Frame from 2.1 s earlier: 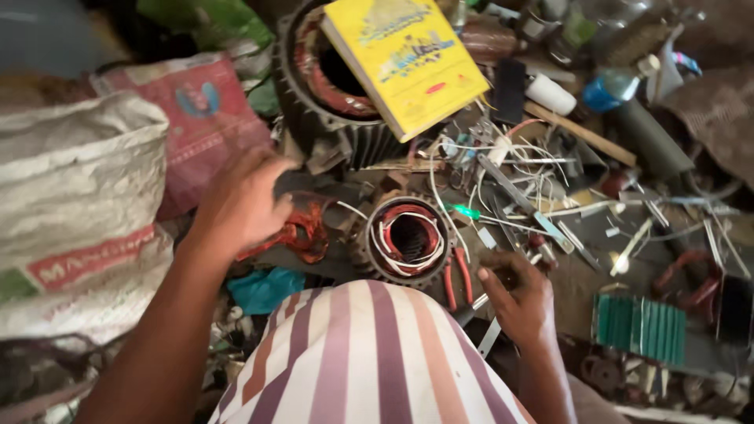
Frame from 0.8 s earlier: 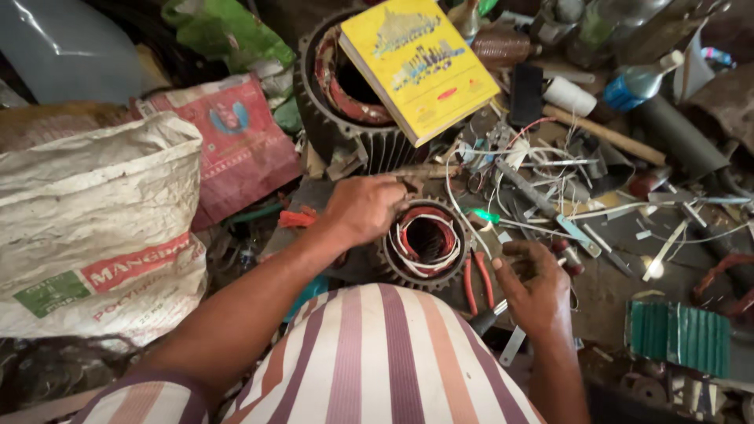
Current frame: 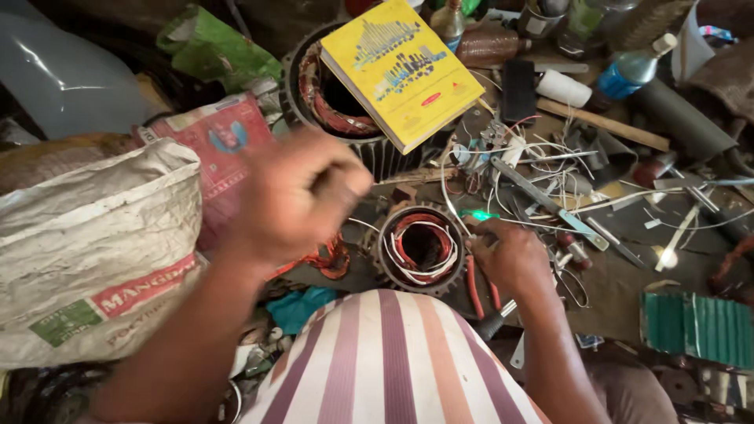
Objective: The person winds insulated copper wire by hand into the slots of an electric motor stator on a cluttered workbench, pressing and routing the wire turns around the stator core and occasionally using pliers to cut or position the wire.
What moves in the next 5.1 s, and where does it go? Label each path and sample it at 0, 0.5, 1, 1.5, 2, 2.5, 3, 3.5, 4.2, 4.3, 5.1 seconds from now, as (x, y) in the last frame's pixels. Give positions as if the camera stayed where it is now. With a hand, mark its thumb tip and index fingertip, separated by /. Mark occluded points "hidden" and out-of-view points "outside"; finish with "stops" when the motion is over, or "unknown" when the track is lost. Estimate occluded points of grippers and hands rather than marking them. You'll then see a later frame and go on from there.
long white insulating sleeve: (449, 203) (590, 156) (475, 164) (430, 170) (432, 174) (443, 170) (442, 161) (440, 157) (435, 156) (439, 160) (480, 177)
left hand: (355, 175)/(345, 174) (386, 207)/(381, 202) (383, 202)/(381, 197) (391, 206)/(386, 198) (395, 212)/(397, 198) (402, 209)/(400, 208) (404, 209)/(401, 209) (400, 206)/(396, 206) (399, 206)/(396, 204) (398, 202)/(394, 187) (447, 197)/(446, 202)
right hand: (473, 242)/(483, 232) (589, 215)/(588, 212) (399, 208)/(407, 200) (396, 221)/(400, 208) (394, 221)/(398, 209) (409, 216)/(413, 201) (436, 175)/(428, 171) (429, 172)/(424, 173) (434, 162)/(422, 162) (445, 162)/(430, 162) (477, 235)/(474, 227)

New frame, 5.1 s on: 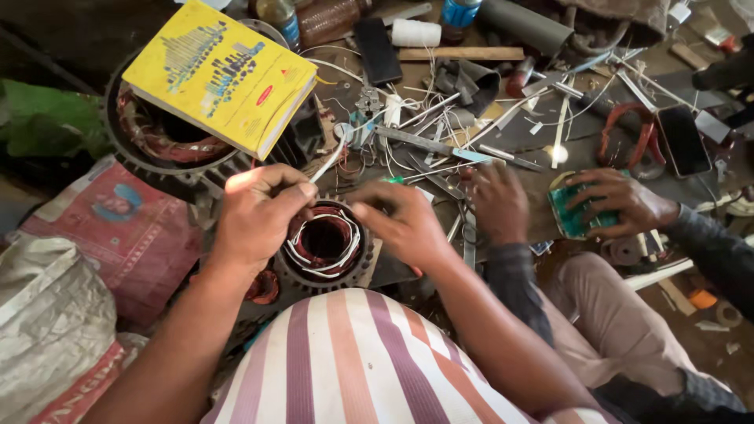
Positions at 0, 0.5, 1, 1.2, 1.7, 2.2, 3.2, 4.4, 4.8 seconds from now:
long white insulating sleeve: (333, 157) (325, 149) (313, 124) (318, 123) (334, 144) (355, 173) (279, 213) (523, 201) (497, 200)
large metal scissors: (462, 212) (463, 202) (452, 200) (455, 211) (392, 222) (394, 226) (360, 235) stops
left hand: (309, 188)/(312, 193) (306, 172)/(310, 178) (306, 136)/(310, 145) (312, 132)/(316, 142) (328, 153)/(330, 157) (355, 175)/(355, 172) (258, 186)/(280, 177) (323, 271)/(323, 257) (337, 291)/(339, 273)
right hand: (357, 212)/(355, 204) (476, 219)/(474, 200) (455, 221)/(458, 236) (482, 232)/(459, 241) (442, 263)/(406, 259) (439, 267)/(399, 257) (353, 257)/(346, 231) (407, 265)/(401, 251) (392, 258)/(390, 238)

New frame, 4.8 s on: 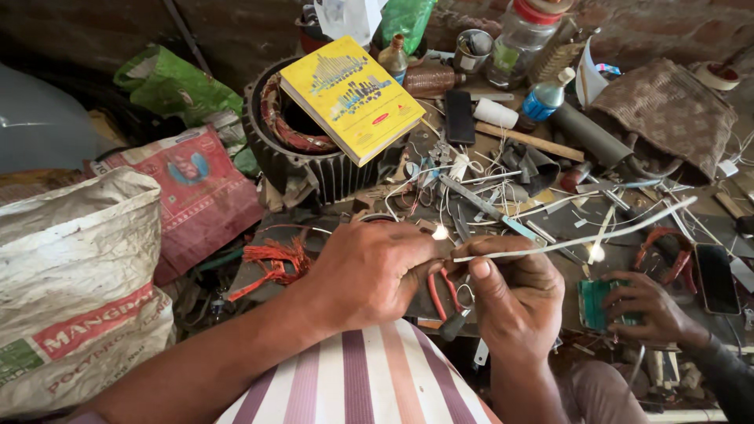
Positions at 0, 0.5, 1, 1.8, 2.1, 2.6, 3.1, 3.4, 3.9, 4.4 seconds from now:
long white insulating sleeve: (583, 240) (581, 253) (576, 273) (532, 247) (472, 237) (450, 212) (423, 188) (435, 170) (418, 169) (408, 169)
left hand: (429, 274)/(437, 259) (434, 275)/(437, 260) (426, 265)/(434, 248) (393, 239)/(401, 223) (388, 235)/(399, 228) (371, 226)/(378, 215) (359, 217)/(361, 204) (422, 195)/(415, 183) (407, 161)/(391, 161) (382, 146)/(374, 144)
right hand: (478, 264)/(479, 248) (469, 265)/(474, 252) (452, 264)/(460, 252) (442, 239)/(445, 230) (412, 236)/(413, 228) (386, 225)/(385, 212) (369, 225)/(371, 214) (354, 215)/(354, 190) (371, 207)/(372, 195) (363, 221)/(364, 206)

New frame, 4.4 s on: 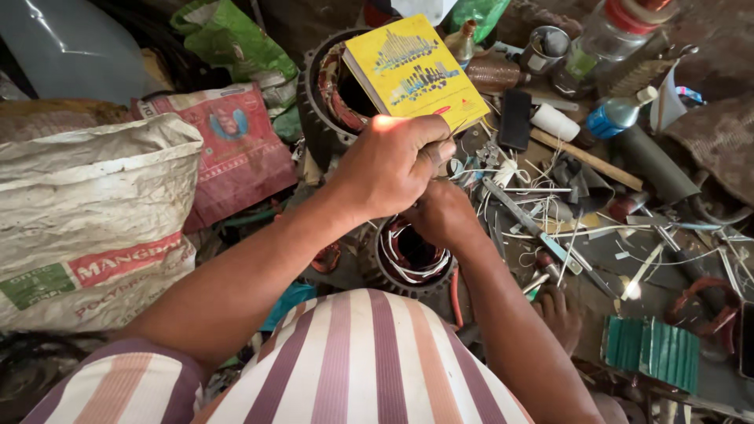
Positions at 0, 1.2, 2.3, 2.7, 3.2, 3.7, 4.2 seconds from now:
left hand: (452, 146)/(442, 142) (383, 189)/(384, 196) (360, 243)/(356, 247) (384, 209)/(380, 227) (380, 216)/(371, 221) (346, 229)/(337, 236) (345, 231)/(336, 237)
right hand: (402, 215)/(406, 199) (428, 199)/(425, 186) (435, 215)/(434, 202) (429, 222)/(426, 212) (431, 225)/(425, 213) (427, 215)/(420, 207) (423, 206)/(411, 201)

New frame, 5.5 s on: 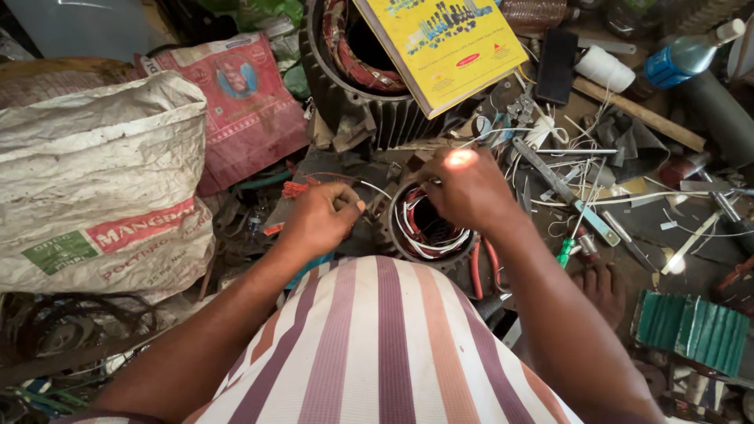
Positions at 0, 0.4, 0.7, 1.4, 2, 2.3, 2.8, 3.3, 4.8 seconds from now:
left hand: (362, 205)/(356, 208) (377, 184)/(384, 181) (388, 189)/(384, 179) (374, 174)/(371, 175) (358, 173)/(353, 172) (356, 162)/(349, 163) (344, 167)/(340, 162) (349, 167)/(347, 159) (368, 180)/(363, 177)
right hand: (424, 188)/(422, 177) (422, 195)/(418, 184) (419, 196)/(417, 186) (443, 195)/(443, 184) (432, 184)/(427, 171) (426, 199)/(416, 188) (418, 193)/(414, 183) (430, 186)/(428, 173) (429, 194)/(423, 179)

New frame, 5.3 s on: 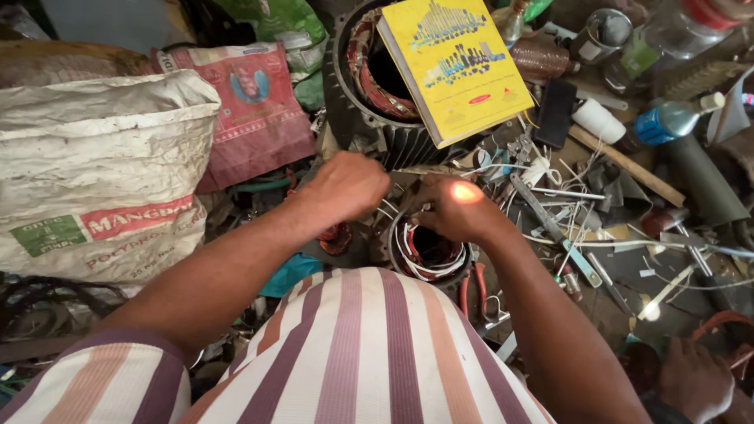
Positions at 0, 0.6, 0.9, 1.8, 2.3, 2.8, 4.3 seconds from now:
long white insulating sleeve: (481, 170) (481, 172) (480, 173) (479, 172) (462, 172) (461, 171) (463, 188)
left hand: (371, 192)/(364, 191) (360, 194)/(357, 193) (355, 197)/(354, 194) (360, 186)/(358, 186) (348, 196)/(353, 194) (358, 179)/(353, 178) (452, 212)/(440, 211)
right hand: (417, 223)/(410, 209) (421, 215)/(422, 199) (420, 214)/(419, 192) (426, 209)/(428, 200) (421, 214)/(437, 210) (420, 214)/(437, 201) (507, 292)/(502, 287)

